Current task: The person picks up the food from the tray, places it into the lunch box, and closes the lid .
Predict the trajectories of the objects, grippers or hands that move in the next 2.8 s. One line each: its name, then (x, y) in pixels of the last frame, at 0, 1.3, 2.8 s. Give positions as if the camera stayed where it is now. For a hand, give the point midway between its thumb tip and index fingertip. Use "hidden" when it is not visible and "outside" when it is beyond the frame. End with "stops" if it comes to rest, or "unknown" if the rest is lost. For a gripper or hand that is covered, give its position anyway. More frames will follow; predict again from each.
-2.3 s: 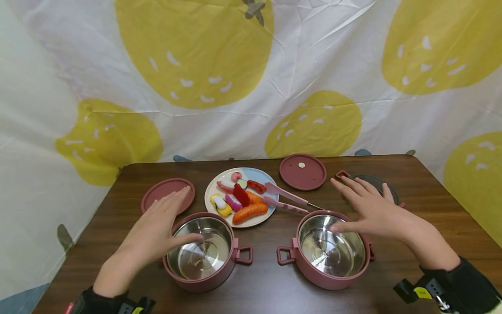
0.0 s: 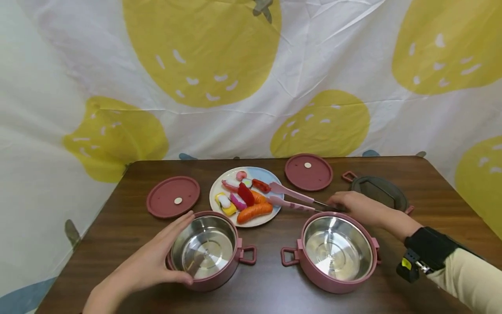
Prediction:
pink kitchen tongs: (300, 200) (275, 185) (259, 185)
dark red tuna sushi: (246, 194) (246, 194) (235, 189)
right hand: (320, 206) (299, 180) (284, 178)

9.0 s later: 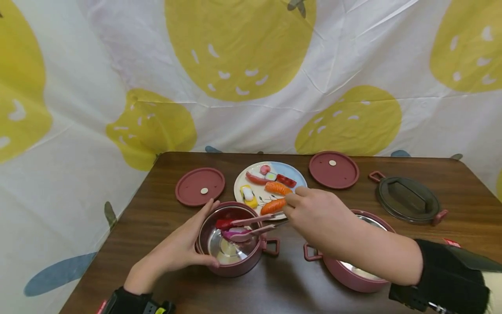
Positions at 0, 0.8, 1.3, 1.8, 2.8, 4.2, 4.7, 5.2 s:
pink kitchen tongs: (257, 225) (287, 179) (293, 181) (298, 184) (297, 184) (259, 237) (259, 235) (268, 210)
orange salmon sushi: (277, 188) (277, 188) (277, 188) (276, 187) (275, 186) (231, 244) stops
right hand: (289, 208) (310, 174) (316, 178) (317, 181) (318, 180) (292, 216) (292, 217) (300, 202)

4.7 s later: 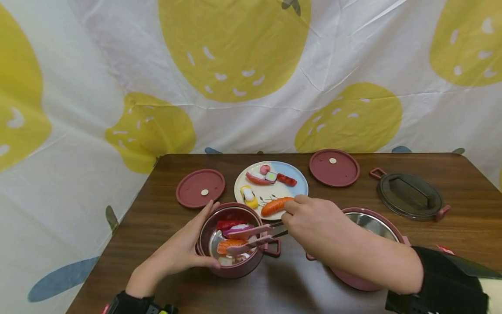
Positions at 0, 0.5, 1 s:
pink kitchen tongs: (259, 236) (267, 212) hidden
right hand: (291, 218) (299, 202) unknown

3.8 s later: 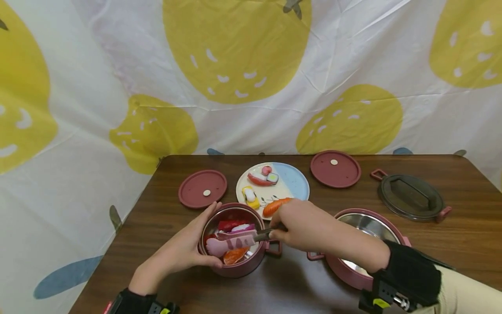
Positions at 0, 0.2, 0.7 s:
pink kitchen tongs: (242, 239) (244, 236) (255, 212)
glossy red-brown toy food piece: (213, 239) (216, 253) (216, 247)
right hand: (268, 230) (270, 227) (277, 206)

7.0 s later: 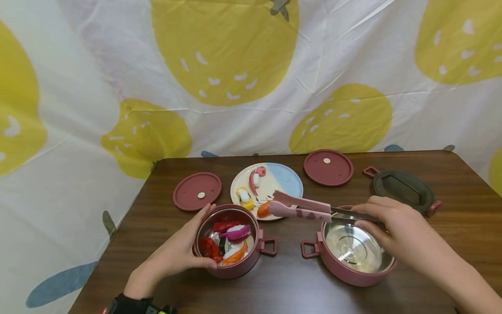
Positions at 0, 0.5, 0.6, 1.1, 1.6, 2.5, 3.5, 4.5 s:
pink kitchen tongs: (311, 209) (341, 207) (345, 207) (356, 210) (358, 211) (361, 213) (359, 211) hidden
right hand: (340, 214) (368, 220) (372, 221) (382, 226) (384, 228) (386, 232) (376, 222) unknown

